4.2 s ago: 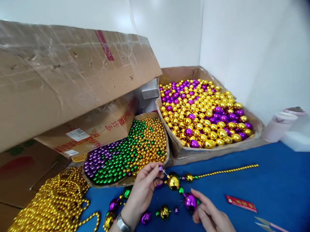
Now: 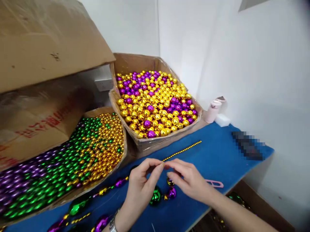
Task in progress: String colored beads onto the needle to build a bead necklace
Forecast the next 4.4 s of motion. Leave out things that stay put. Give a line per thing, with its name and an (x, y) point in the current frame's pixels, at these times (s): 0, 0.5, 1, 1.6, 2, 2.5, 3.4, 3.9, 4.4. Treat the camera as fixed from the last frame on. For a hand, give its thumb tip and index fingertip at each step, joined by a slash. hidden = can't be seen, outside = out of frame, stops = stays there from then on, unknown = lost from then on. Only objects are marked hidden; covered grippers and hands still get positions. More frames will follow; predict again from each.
long beading needle: hidden (157, 168) (168, 163) (192, 143) (202, 141) (204, 141) (205, 142) (207, 142) (211, 139)
multicolored bead necklace: (121, 209) (115, 217) (117, 218) (113, 215) (114, 211) (109, 218) (104, 225) (101, 226) outside
medium gold bead: (170, 181) hidden hidden (174, 198) (170, 191) stops
medium purple bead: (171, 193) (171, 193) (178, 192) (168, 195) (163, 197) (156, 199) stops
left hand: (162, 166)/(163, 166) (158, 166)/(160, 163) (185, 199)/(185, 192) (173, 206)/(168, 191) (162, 206)/(160, 201) (150, 209)/(149, 200) outside/(120, 202) outside/(90, 224) outside
right hand: (170, 175)/(163, 170) (170, 178)/(167, 182) (179, 176)/(175, 177) (194, 160)/(191, 160) (201, 155)/(198, 155) (204, 153)/(201, 153) (203, 155)/(202, 154) (205, 155)/(204, 154) (207, 152)/(207, 151)

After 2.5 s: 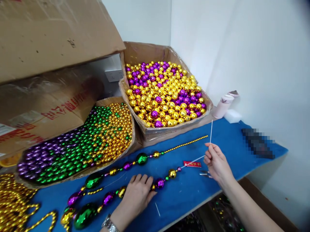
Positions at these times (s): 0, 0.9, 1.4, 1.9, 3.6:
long beading needle: (211, 133) (212, 135) (214, 135) (218, 132) (202, 132)
multicolored bead necklace: (119, 193) (114, 197) (111, 198) (115, 208) (118, 205)
left hand: (154, 190)/(153, 182) (129, 207)/(128, 181) (100, 215)/(103, 195) (89, 218)/(99, 203) (95, 150)/(96, 147)
right hand: (209, 145)/(207, 145) (209, 147)/(207, 146) (210, 147)/(209, 147) (213, 145)/(213, 144) (204, 148)/(199, 146)

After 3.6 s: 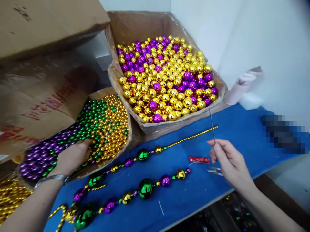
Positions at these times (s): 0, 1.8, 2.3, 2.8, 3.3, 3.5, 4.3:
long beading needle: (213, 127) (209, 140) (204, 145) (180, 167) (174, 177) stops
large green bead: hidden hidden hidden outside (146, 170) (144, 169) (151, 163)
right hand: (214, 147)/(208, 145) (215, 162)/(208, 158) (213, 166)/(206, 162) (197, 184)/(191, 179) (199, 190)/(189, 186) stops

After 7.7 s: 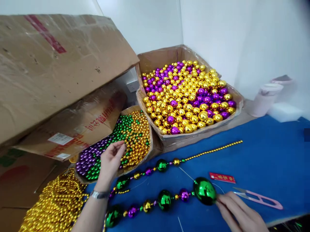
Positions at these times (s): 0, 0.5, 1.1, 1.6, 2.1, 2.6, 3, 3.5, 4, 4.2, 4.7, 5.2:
long beading needle: (198, 184) (201, 180) (201, 177) (210, 169) (197, 183) (198, 182) (214, 187) (209, 182) (218, 177) (222, 178) (218, 175) (250, 136)
large green bead: (204, 191) (208, 187) (208, 184) (218, 177) (205, 190) (207, 189) (213, 187) (208, 183) (210, 188) (210, 187) (210, 182) (215, 181)
small gold bead: hidden hidden hidden (149, 146) (176, 165) (180, 166) (201, 179) hidden hidden hidden hidden (220, 179)
left hand: (126, 146)/(125, 143) (128, 152)/(129, 151) (144, 143)/(145, 139) (150, 148)/(149, 143) (174, 164)/(174, 161) (179, 165)/(179, 162) (203, 179)/(197, 173) (205, 179)/(209, 177) (220, 185)/(225, 183) (220, 184)/(225, 184) (219, 180)/(224, 182) (225, 184)/(227, 181)
right hand: (224, 210)/(214, 200) (224, 207)/(218, 194) (222, 200)/(216, 192) (235, 194)/(229, 193) (227, 206)/(219, 204) (230, 205)/(220, 203) (228, 199)/(221, 195) (222, 193)/(216, 179) (228, 183)/(224, 181) (228, 182)/(225, 179) (222, 180)/(218, 178) (244, 160)/(237, 160)

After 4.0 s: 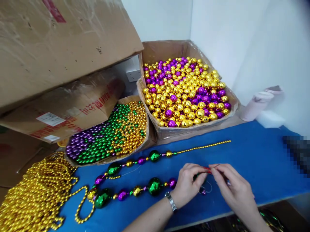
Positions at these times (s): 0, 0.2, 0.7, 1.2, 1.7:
long beading needle: (206, 168) (210, 169) (206, 167) (240, 135) (216, 154)
large green bead: (198, 177) (198, 176) (198, 173) (203, 173) (198, 164)
small gold bead: hidden hidden hidden (208, 171) (203, 164)
left hand: (207, 175)/(212, 174) (207, 174)/(211, 175) (207, 171)/(211, 173) (212, 175)/(214, 173) (206, 166)/(203, 166)
right hand: (215, 174)/(212, 172) (215, 173)/(212, 170) (209, 171)/(206, 170) (231, 155)/(225, 155) (226, 162)/(227, 167)

